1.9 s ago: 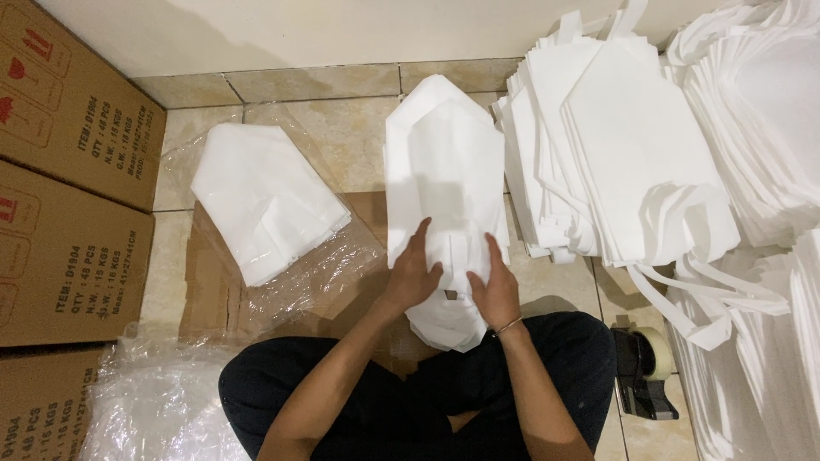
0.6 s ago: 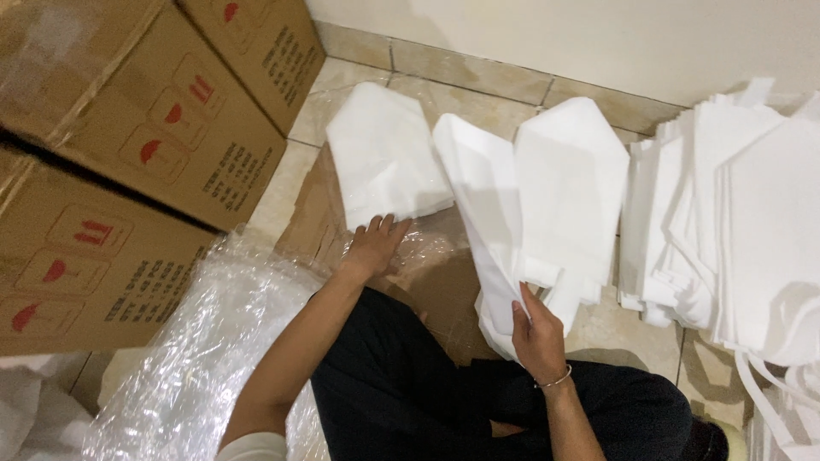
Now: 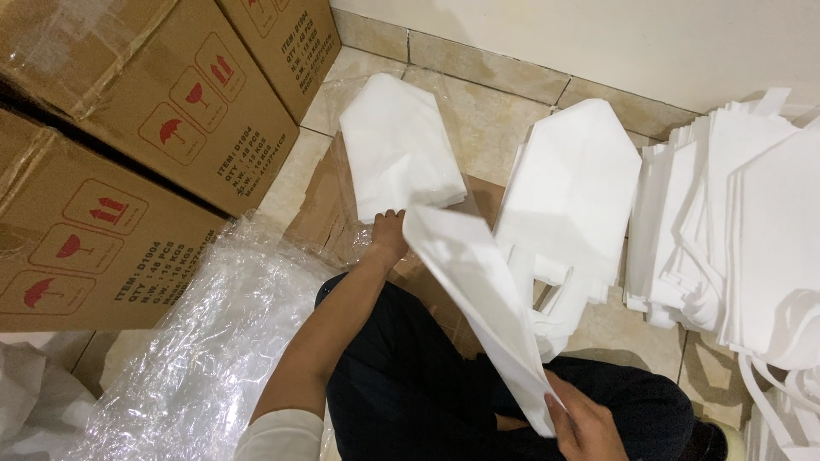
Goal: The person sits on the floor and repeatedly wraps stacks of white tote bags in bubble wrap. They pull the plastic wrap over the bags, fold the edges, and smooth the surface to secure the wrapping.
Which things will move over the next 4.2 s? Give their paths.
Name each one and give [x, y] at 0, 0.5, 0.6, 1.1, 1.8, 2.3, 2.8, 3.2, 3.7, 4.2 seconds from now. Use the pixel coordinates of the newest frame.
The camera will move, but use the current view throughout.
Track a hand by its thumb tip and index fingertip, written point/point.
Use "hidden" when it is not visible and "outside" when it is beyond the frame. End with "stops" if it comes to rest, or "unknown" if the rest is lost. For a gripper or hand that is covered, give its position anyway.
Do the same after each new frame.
white tote bag: [484, 307] [495, 346] [483, 341] [450, 286] [425, 234] [404, 177] [410, 189] [403, 175] [397, 153] [397, 146]
left hand: [405, 244]/[408, 223] [407, 241]/[409, 234] [408, 237]/[407, 222] [407, 210]/[403, 210] [414, 209]/[406, 214] [414, 210]/[410, 215] [408, 211]/[408, 215] [406, 221]/[408, 214] [412, 220]/[410, 215] [407, 225]/[407, 225]
right hand: [549, 403]/[542, 372] [565, 434]/[550, 407] [550, 429]/[538, 399] [495, 376]/[489, 350] [453, 322]/[451, 301] [429, 251]/[430, 232] [440, 244]/[448, 246] [419, 242]/[429, 241] [409, 220]/[417, 221] [412, 192]/[420, 191]

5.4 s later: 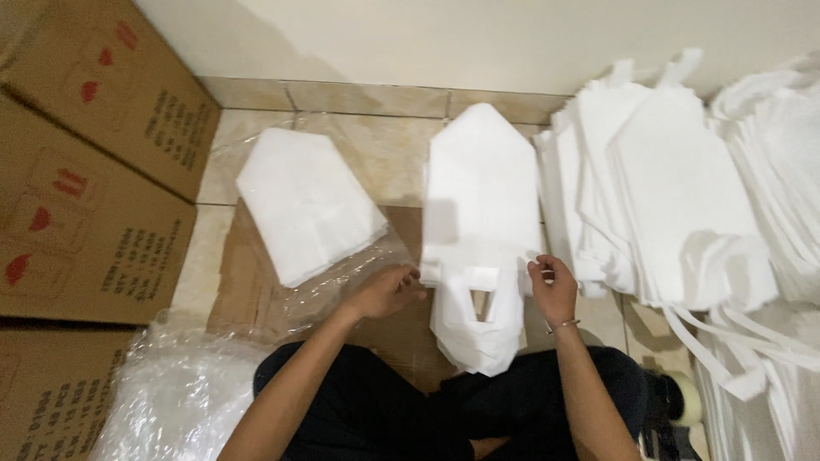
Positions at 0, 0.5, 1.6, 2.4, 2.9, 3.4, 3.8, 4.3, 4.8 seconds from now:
white tote bag: [482, 199] [482, 196] [485, 189] [484, 190] [480, 198] [469, 215] [533, 226] [477, 241] [479, 242]
left hand: [421, 294]/[415, 277] [446, 256]/[430, 241] [454, 243]/[438, 237] [445, 241]/[444, 228] [453, 234]/[452, 222] [524, 312]/[532, 310] [575, 347]/[584, 334] [451, 281]/[425, 248] [443, 263]/[428, 247]
right hand: [528, 266]/[535, 261] [532, 267]/[545, 262] [545, 260]/[545, 254] [539, 276]/[538, 248] [536, 255]/[544, 246] [559, 281]/[533, 251] [556, 285]/[561, 267] [529, 276]/[536, 256] [529, 334]/[533, 265]

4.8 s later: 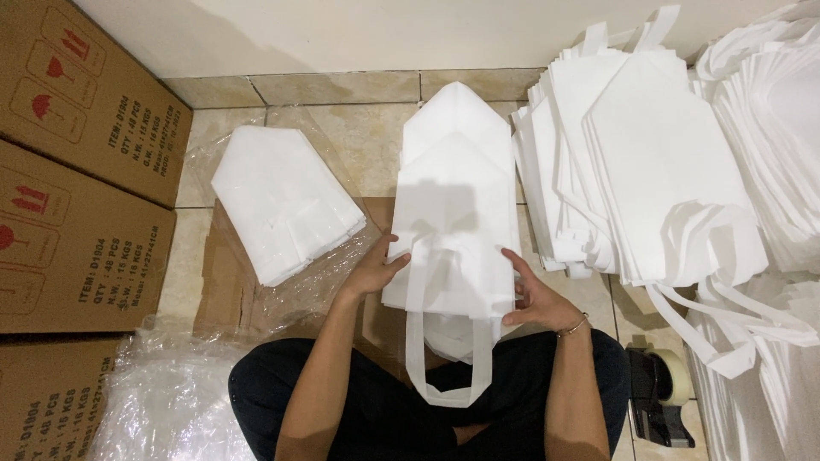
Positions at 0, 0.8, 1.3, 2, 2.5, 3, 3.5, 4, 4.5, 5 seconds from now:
white tote bag: [454, 228] [456, 224] [458, 223] [458, 205] [462, 222] [399, 251] [381, 323] [384, 356] [334, 295] [293, 243]
clear plastic bag: [290, 215] [290, 215] [290, 215] [290, 215] [290, 215] [290, 215] [278, 213] [265, 210] stops
left hand: [408, 254]/[395, 238] [408, 266]/[404, 244] [430, 276]/[412, 223] [467, 290]/[466, 258] [459, 285]/[455, 259] [319, 315]/[313, 269] [308, 293]/[312, 285] [278, 255]/[278, 256] [282, 254]/[281, 261] [286, 258]/[284, 263]
right hand: [499, 321]/[504, 250] [477, 300]/[499, 260] [486, 282]/[530, 242] [472, 271]/[477, 255] [487, 280]/[492, 257] [452, 312]/[444, 287] [450, 375]/[438, 348] [464, 428]/[448, 395] [396, 389]/[378, 356] [335, 323]/[326, 292]

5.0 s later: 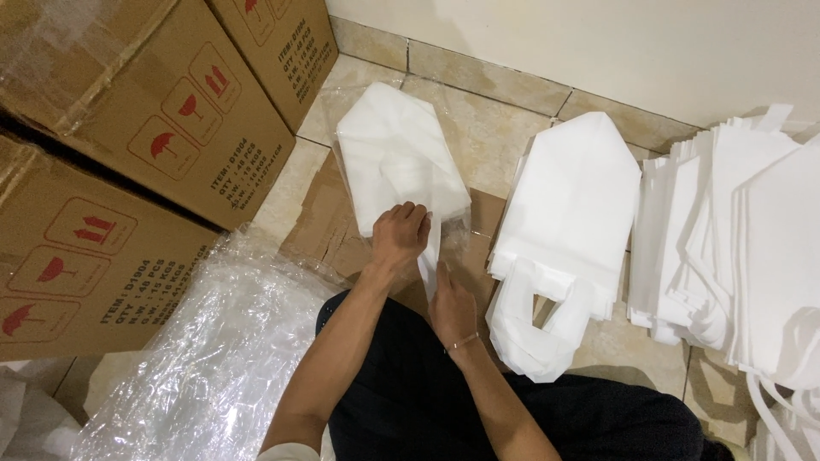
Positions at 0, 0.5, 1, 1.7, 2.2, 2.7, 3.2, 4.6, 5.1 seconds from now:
white tote bag: [420, 205] [417, 213] [410, 185] [400, 160] [404, 166] stops
white tote bag: [570, 209] [570, 209] [570, 209] [570, 209] [570, 209] [570, 209] [604, 208] [596, 216] [608, 216]
clear plastic bag: [401, 164] [400, 165] [401, 169] [400, 167] [407, 172] [412, 182] stops
left hand: [426, 216]/[423, 220] [425, 221]/[422, 225] [421, 235]/[422, 229] [425, 235]/[423, 231] [421, 254]/[418, 252] [482, 271]/[481, 249] [553, 253]/[534, 231] [639, 316]/[661, 301] [576, 266]/[561, 241]
right hand: [440, 292]/[440, 262] [463, 266]/[473, 268] [419, 243]/[434, 245] [417, 196]/[436, 201] [422, 243]/[428, 244] [581, 282]/[585, 275] [623, 288]/[633, 287] [620, 285]/[620, 273] [600, 307]/[596, 298]

